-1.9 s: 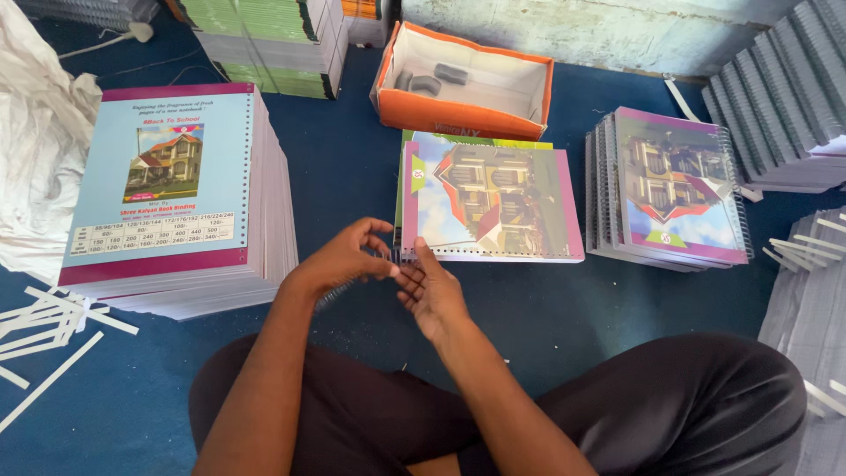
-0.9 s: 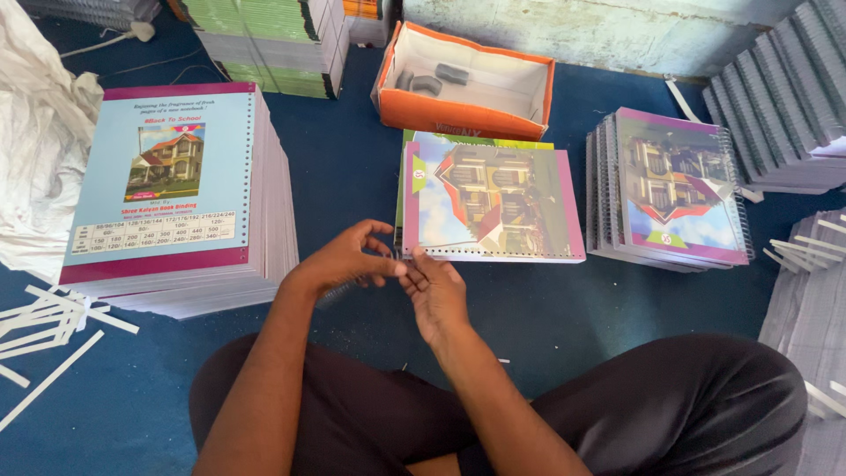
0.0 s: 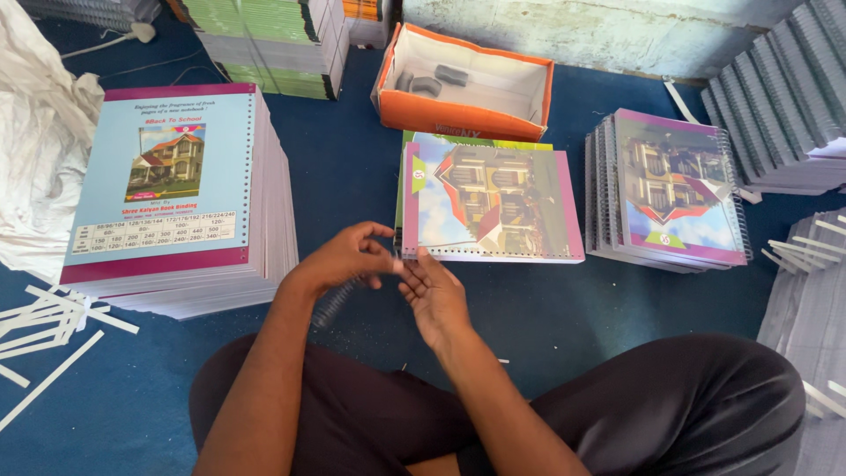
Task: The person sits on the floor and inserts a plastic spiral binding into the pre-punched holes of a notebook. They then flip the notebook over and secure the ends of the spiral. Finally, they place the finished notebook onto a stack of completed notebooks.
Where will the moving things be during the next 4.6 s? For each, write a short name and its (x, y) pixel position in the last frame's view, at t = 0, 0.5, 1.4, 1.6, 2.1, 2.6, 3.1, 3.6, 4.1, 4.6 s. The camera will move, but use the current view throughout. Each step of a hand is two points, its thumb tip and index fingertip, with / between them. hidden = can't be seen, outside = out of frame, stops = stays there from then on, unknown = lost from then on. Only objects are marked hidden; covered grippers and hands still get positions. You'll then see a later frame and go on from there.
clear plastic spiral binding coil: (368, 275) (377, 261) (379, 261) (374, 268) (375, 269) (375, 270) (381, 263) (381, 263) (383, 260) (385, 256)
left hand: (395, 266)/(388, 237) (397, 276)/(395, 248) (397, 271)/(394, 256) (399, 246)/(391, 264) (396, 256)/(392, 266) (398, 257)/(394, 264) (398, 267)/(393, 253) (395, 258)/(393, 260) (398, 266)/(393, 255) (399, 272)/(393, 245)
right hand: (424, 251)/(412, 255) (439, 246)/(421, 252) (429, 241)/(418, 254) (417, 256)/(418, 247) (425, 249)/(414, 251) (435, 241)/(415, 257) (430, 242)/(416, 261) (443, 240)/(420, 256) (441, 238)/(417, 256) (433, 246)/(423, 253)

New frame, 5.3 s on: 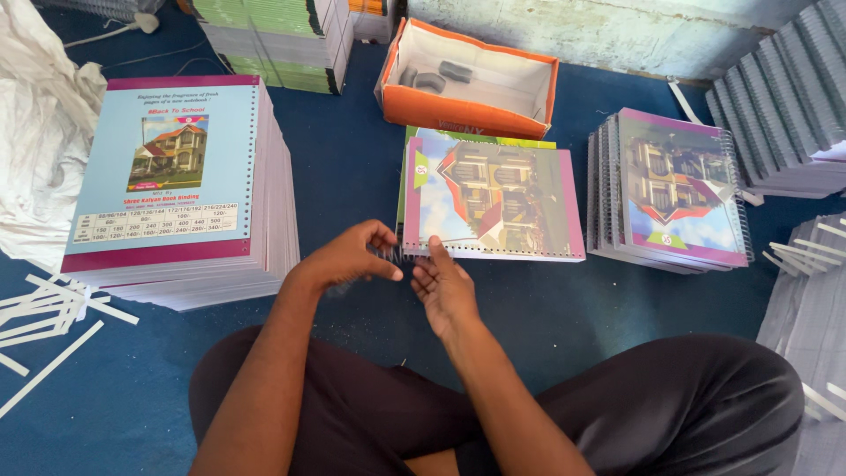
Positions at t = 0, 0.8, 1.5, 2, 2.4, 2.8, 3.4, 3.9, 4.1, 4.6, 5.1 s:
clear plastic spiral binding coil: (389, 254) (389, 255) (388, 255) (390, 254) (393, 252) (395, 251) (395, 248) (397, 248) (398, 250) (400, 250) (406, 249)
left hand: (402, 269)/(396, 246) (405, 255)/(395, 263) (399, 241)/(394, 261) (396, 240)/(394, 240) (396, 251)/(393, 232) (407, 268)/(401, 223) (400, 242)/(398, 250) (405, 246)/(397, 243) (414, 242)/(398, 248) (396, 241)/(388, 242) (411, 245)/(396, 243)
right hand: (436, 240)/(427, 256) (452, 241)/(431, 244) (439, 250)/(436, 240) (432, 251)/(434, 241) (445, 240)/(427, 246) (439, 241)/(428, 256) (455, 244)/(434, 245) (453, 238)/(433, 262) (452, 249)/(448, 239) (463, 241)/(446, 248) (461, 240)/(445, 250)

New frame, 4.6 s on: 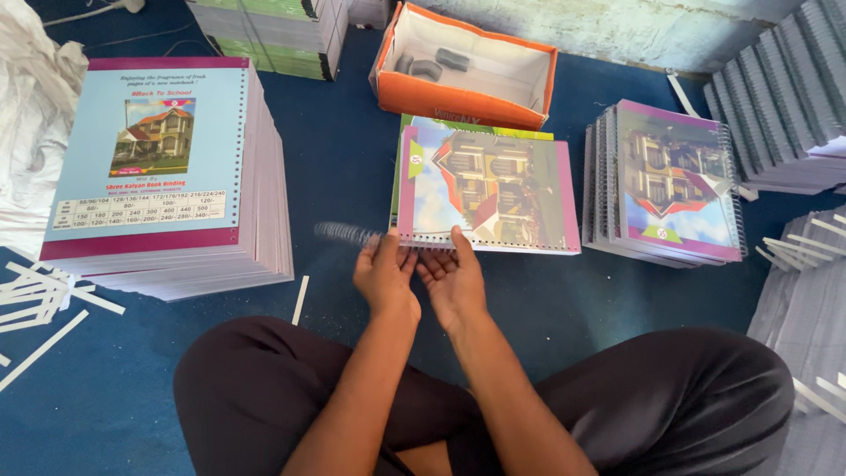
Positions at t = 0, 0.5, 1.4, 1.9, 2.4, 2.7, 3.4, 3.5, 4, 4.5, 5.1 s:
left hand: (390, 232)/(382, 232) (405, 236)/(390, 234) (397, 232)/(390, 233) (406, 238)/(397, 230) (405, 236)/(401, 229) (407, 226)/(406, 237) (409, 238)/(396, 235) (411, 233)/(397, 238) (413, 240)/(394, 241) (404, 243)/(393, 230) (405, 239)/(397, 235)

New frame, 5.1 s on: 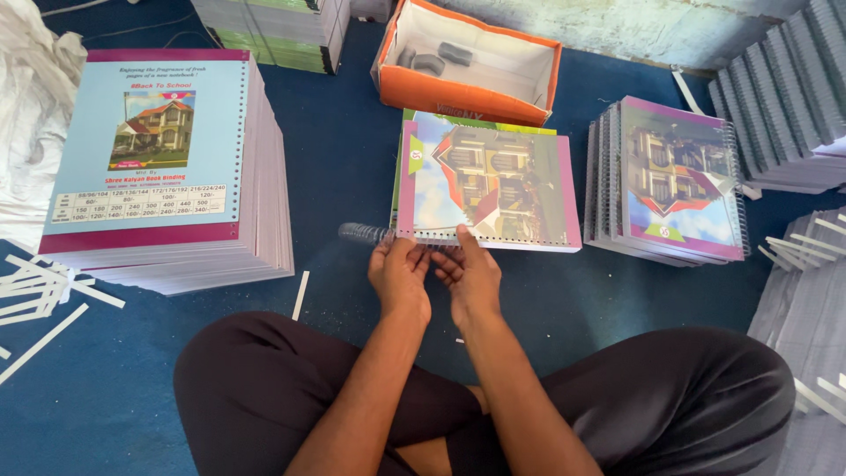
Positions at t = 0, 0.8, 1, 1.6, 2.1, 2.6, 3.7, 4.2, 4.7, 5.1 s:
right hand: (467, 229)/(453, 238) (462, 237)/(463, 237) (468, 231)/(457, 240) (476, 233)/(456, 234) (466, 245)/(464, 235) (459, 246)/(461, 236) (476, 237)/(460, 235) (484, 237)/(465, 236) (471, 239)/(469, 231) (470, 245)/(468, 237)

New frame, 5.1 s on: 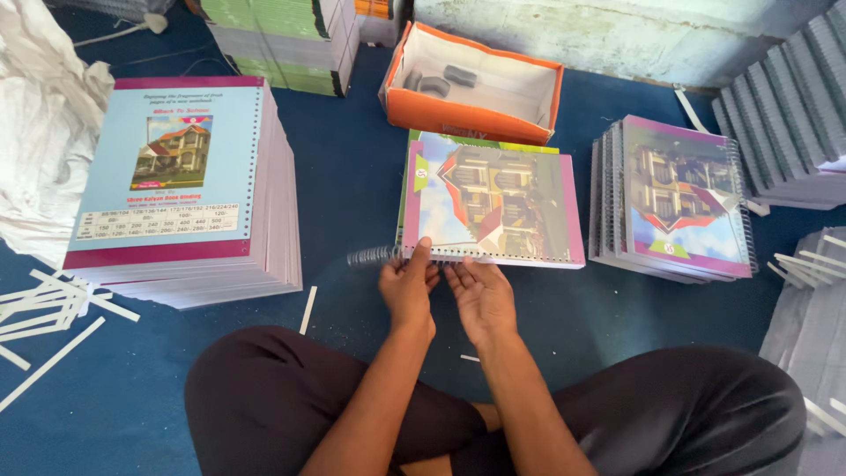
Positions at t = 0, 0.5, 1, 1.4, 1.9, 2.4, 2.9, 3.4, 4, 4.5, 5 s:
left hand: (426, 242)/(416, 251) (414, 240)/(412, 247) (427, 249)/(416, 245) (432, 250)/(418, 248) (422, 244)/(415, 245) (423, 247)/(417, 246) (426, 249)/(422, 247) (423, 244)/(418, 239) (429, 248)/(429, 246) stops
right hand: (473, 258)/(471, 250) (485, 250)/(465, 251) (481, 252)/(467, 257) (493, 255)/(474, 253) (489, 251)/(473, 259) (481, 250)/(476, 253) (478, 248)/(471, 255) (498, 244)/(474, 258) (492, 245)/(476, 251) (484, 245)/(474, 256) (484, 247)/(472, 260)

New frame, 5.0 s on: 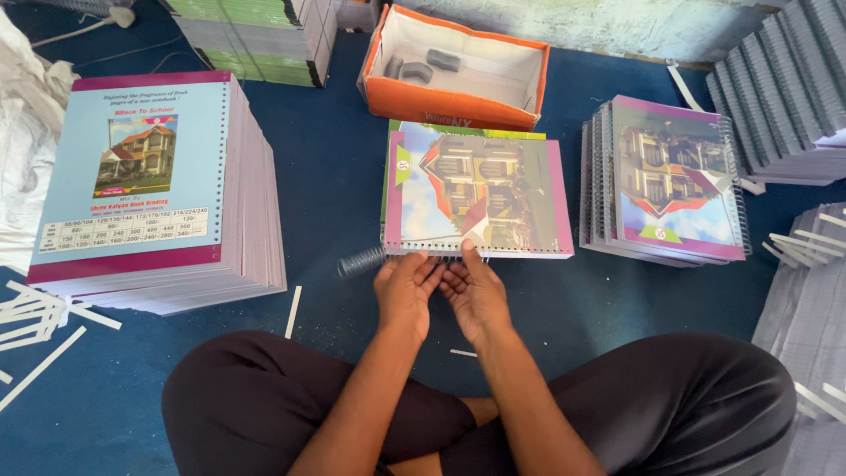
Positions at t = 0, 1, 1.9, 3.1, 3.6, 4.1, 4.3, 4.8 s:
left hand: (418, 249)/(418, 246) (404, 245)/(411, 241) (407, 240)/(413, 245) (406, 241)/(412, 242) (423, 245)/(418, 242) (416, 241)/(411, 246) (411, 243)/(406, 244) (405, 233)/(409, 246)
right hand: (470, 243)/(459, 257) (473, 240)/(463, 252) (471, 245)/(463, 250) (479, 242)/(465, 246) (475, 240)/(461, 248) (472, 243)/(464, 255) (469, 253)/(466, 250) (498, 243)/(477, 243)

